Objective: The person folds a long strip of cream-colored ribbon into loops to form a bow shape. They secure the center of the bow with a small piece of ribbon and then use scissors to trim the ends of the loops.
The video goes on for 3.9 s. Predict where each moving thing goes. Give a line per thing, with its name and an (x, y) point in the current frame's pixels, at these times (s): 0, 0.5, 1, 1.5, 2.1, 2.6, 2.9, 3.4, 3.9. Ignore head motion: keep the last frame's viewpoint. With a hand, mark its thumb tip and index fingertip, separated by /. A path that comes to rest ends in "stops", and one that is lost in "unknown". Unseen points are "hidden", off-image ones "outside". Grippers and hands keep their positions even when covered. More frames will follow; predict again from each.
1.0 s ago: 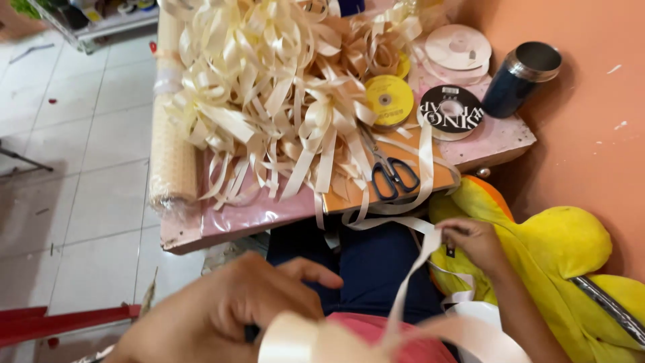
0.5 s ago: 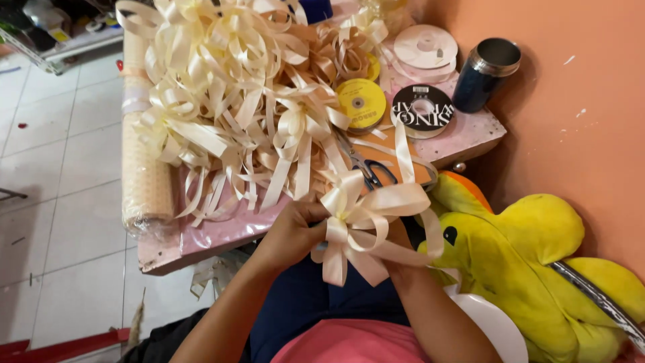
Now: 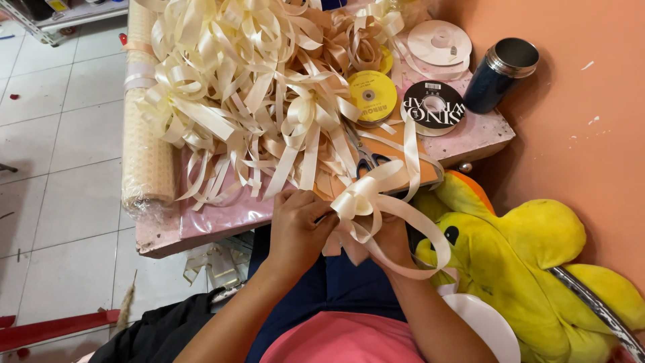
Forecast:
cream ribbon bow: (361, 207) (342, 242) (191, 238) (278, 202) (264, 235) (258, 263) (275, 269) (275, 270) (263, 276)
scissors with dark blue handles: (365, 155) (365, 155) (365, 155) (365, 155) (402, 213) (326, 247) (338, 232) (360, 217) (336, 240)
ribbon spool with black label: (433, 106) (433, 106) (425, 129) (430, 126) (428, 131) stops
left hand: (331, 215)/(335, 216) (320, 257)/(325, 262) (172, 259)/(175, 241) (271, 208)/(273, 210) (258, 239)/(261, 233) (252, 273)/(256, 263) (268, 281)/(270, 275) (269, 279)/(272, 273) (259, 285)/(259, 278)
right hand: (374, 260)/(368, 251) (355, 294)/(353, 291) (434, 205)/(424, 219) (391, 133)/(402, 120) (404, 225)/(396, 233) (341, 250)/(308, 277) (357, 240)/(324, 260) (378, 228)/(346, 247) (352, 253)/(334, 275)

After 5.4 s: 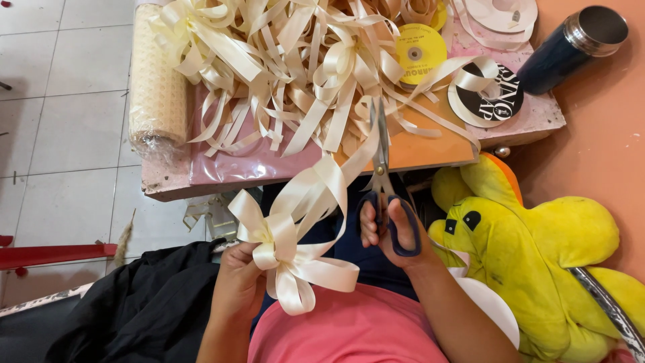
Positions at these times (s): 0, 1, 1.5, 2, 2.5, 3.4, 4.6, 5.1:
cream ribbon bow: (282, 247) (266, 227) (265, 208) (266, 211) (252, 222) (268, 230) (264, 237) (301, 273)
scissors with dark blue handles: (383, 182) (397, 245) (412, 260) (391, 232) (418, 226) (406, 235) (438, 238) (467, 161)
left hand: (278, 256)/(277, 251) (260, 235)/(259, 231) (257, 217)/(258, 209) (254, 219)/(255, 210) (243, 227)/(245, 222) (259, 234)/(262, 225) (258, 248)/(260, 236) (268, 270)/(270, 277)
right hand: (396, 204)/(370, 220) (437, 264)/(389, 280) (475, 295)/(415, 302) (448, 268)/(379, 282) (484, 266)/(410, 275) (458, 293)/(384, 280) (467, 265)/(430, 273) (463, 180)/(483, 184)

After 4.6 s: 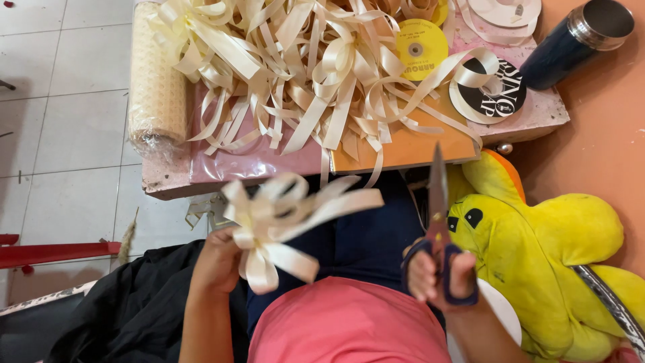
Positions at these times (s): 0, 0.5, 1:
cream ribbon bow: (264, 234) (301, 269) (313, 272)
scissors with dark blue handles: (438, 234) (468, 157) (423, 114)
left hand: (258, 245)/(260, 233) (267, 266)/(269, 273) (286, 272)/(284, 288)
right hand: (468, 261)/(430, 269) (464, 175)/(485, 180) (432, 136)/(446, 122)

